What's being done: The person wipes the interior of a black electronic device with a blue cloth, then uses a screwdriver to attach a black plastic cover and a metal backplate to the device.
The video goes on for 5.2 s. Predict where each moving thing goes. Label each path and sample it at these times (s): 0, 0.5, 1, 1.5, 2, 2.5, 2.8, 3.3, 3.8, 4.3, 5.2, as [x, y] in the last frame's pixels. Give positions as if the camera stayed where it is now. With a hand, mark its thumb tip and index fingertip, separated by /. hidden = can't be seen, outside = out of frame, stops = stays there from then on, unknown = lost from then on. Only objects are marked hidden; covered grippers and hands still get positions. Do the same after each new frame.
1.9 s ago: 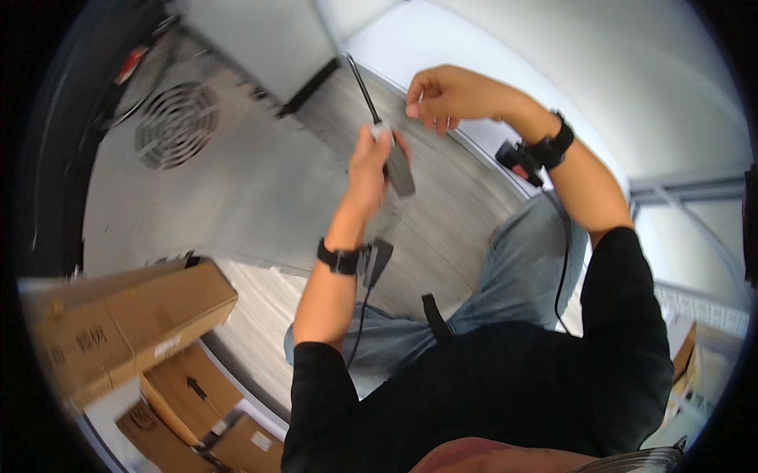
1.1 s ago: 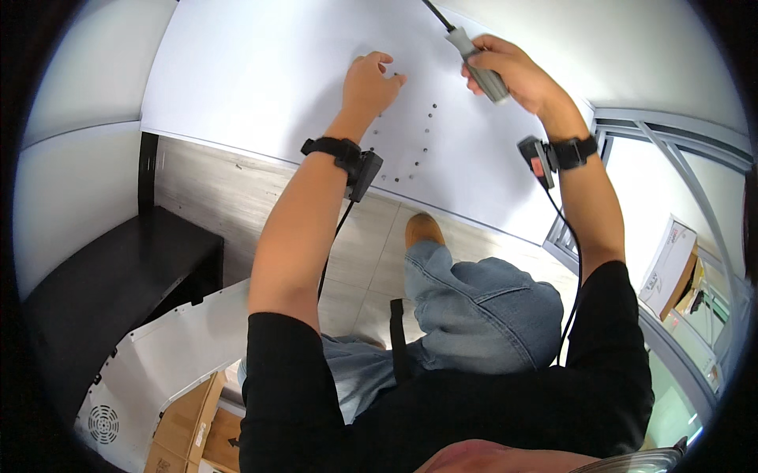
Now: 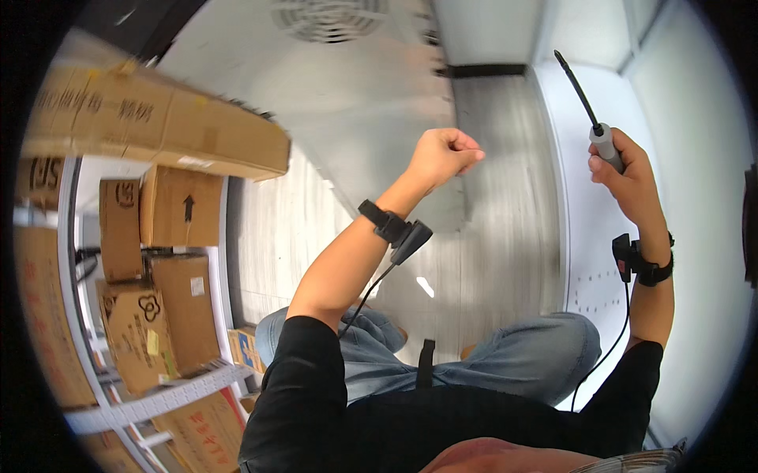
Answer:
screwdriver with gray handle: [602, 138] [306, 85] [300, 63] [306, 63] [317, 59] [329, 58] [337, 51] [335, 52] [332, 56] stops
left hand: [479, 150]/[475, 150] [326, 127]/[332, 120] [322, 129]/[323, 128] [358, 147]/[359, 153] [367, 148]/[367, 153] [370, 147]/[370, 152] [369, 146]/[370, 151] [290, 103]/[288, 100] [258, 39]/[248, 41] [253, 39]/[246, 42] [254, 29]/[239, 36]
right hand: [587, 155]/[590, 150] [324, 80]/[303, 64] [316, 67]/[285, 38] [321, 69]/[298, 42] [334, 71]/[308, 36] [349, 71]/[316, 31] [356, 60]/[323, 23] [358, 53]/[328, 27] [354, 53]/[331, 35] stops

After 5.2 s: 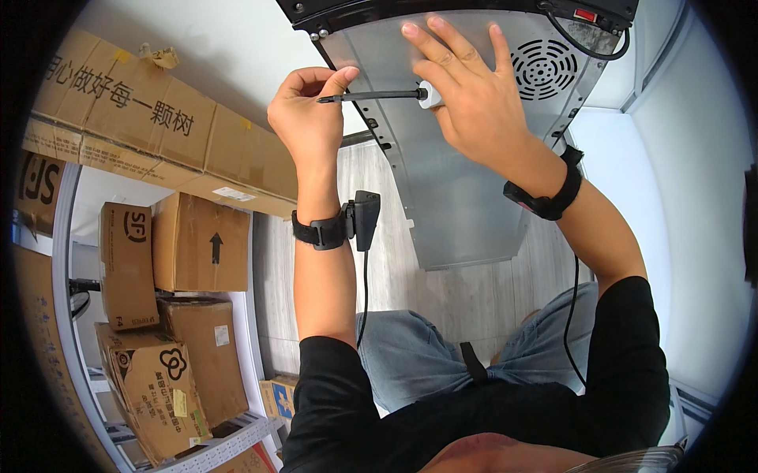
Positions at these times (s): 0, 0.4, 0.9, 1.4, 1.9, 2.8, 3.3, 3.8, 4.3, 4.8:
screwdriver with gray handle: [424, 95] [424, 94] [433, 114] [568, 173] [640, 160] [631, 159] [632, 154] stops
left hand: [352, 66]/[331, 70] [345, 74]/[329, 69] [344, 74]/[328, 75] [532, 117]/[538, 118] [615, 91]/[621, 111] [613, 90]/[616, 108] [610, 91]/[617, 111] [616, 99]/[619, 122] stops
right hand: [443, 91]/[432, 79] [440, 92]/[433, 79] [445, 121]/[440, 93] [577, 213]/[579, 170] [652, 224]/[673, 199] [637, 221]/[657, 201] [635, 219]/[664, 201] [633, 213]/[666, 200] [622, 214]/[664, 199] [619, 215]/[663, 202]

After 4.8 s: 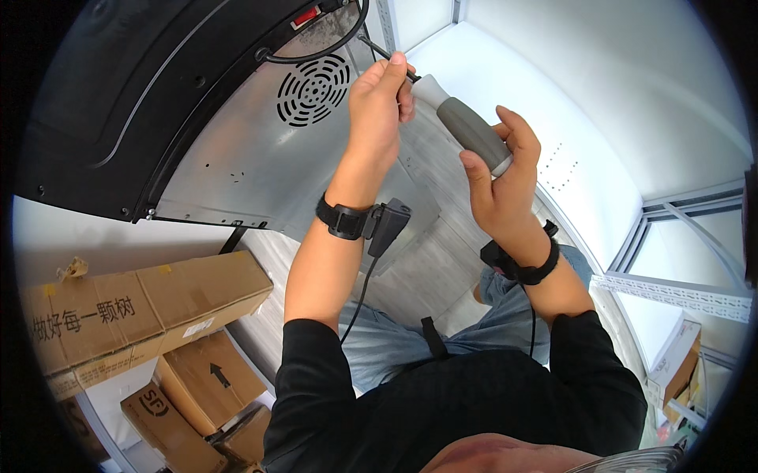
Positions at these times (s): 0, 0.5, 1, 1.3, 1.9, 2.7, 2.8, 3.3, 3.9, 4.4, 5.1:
screwdriver with gray handle: [432, 93] [435, 92] [434, 92] [436, 94] [345, 176] [247, 271] [247, 271] [253, 263] [242, 275] stops
left hand: [396, 54]/[414, 71] [399, 54]/[416, 72] [403, 54]/[415, 68] [403, 58]/[407, 45] [282, 151]/[307, 135] [206, 226]/[211, 191] [207, 225]/[212, 191] [208, 218]/[211, 189] [208, 225]/[212, 198] [203, 229]/[215, 216] [202, 222]/[213, 223]
right hand: [459, 156]/[499, 110] [465, 154]/[497, 112] [469, 140]/[486, 106] [475, 141]/[483, 114] [394, 229]/[400, 187] [288, 327]/[264, 327] [289, 326]/[265, 324] [295, 318]/[278, 311] [281, 334]/[250, 341] [276, 342]/[251, 331] [281, 336]/[254, 335]

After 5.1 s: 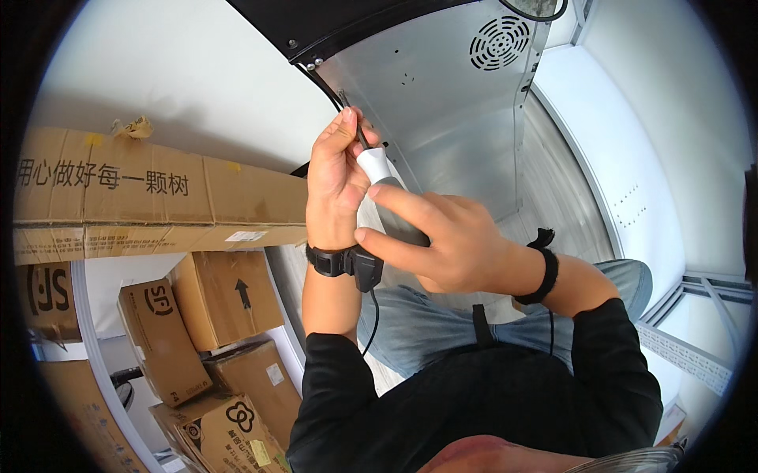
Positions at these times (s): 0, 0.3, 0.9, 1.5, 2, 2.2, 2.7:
screwdriver with gray handle: [377, 168] [379, 164] [401, 177] [535, 153] [653, 166] [654, 174] [648, 180]
left hand: [344, 109]/[357, 114] [343, 108]/[369, 90] [365, 119]/[381, 99] [501, 131]/[500, 133] [618, 184]/[614, 178] stops
right hand: [399, 247]/[380, 233] [389, 257]/[394, 221] [412, 257]/[426, 225] [549, 176]/[552, 155] [656, 175]/[654, 178] [656, 183]/[653, 186] [651, 187]/[646, 190]

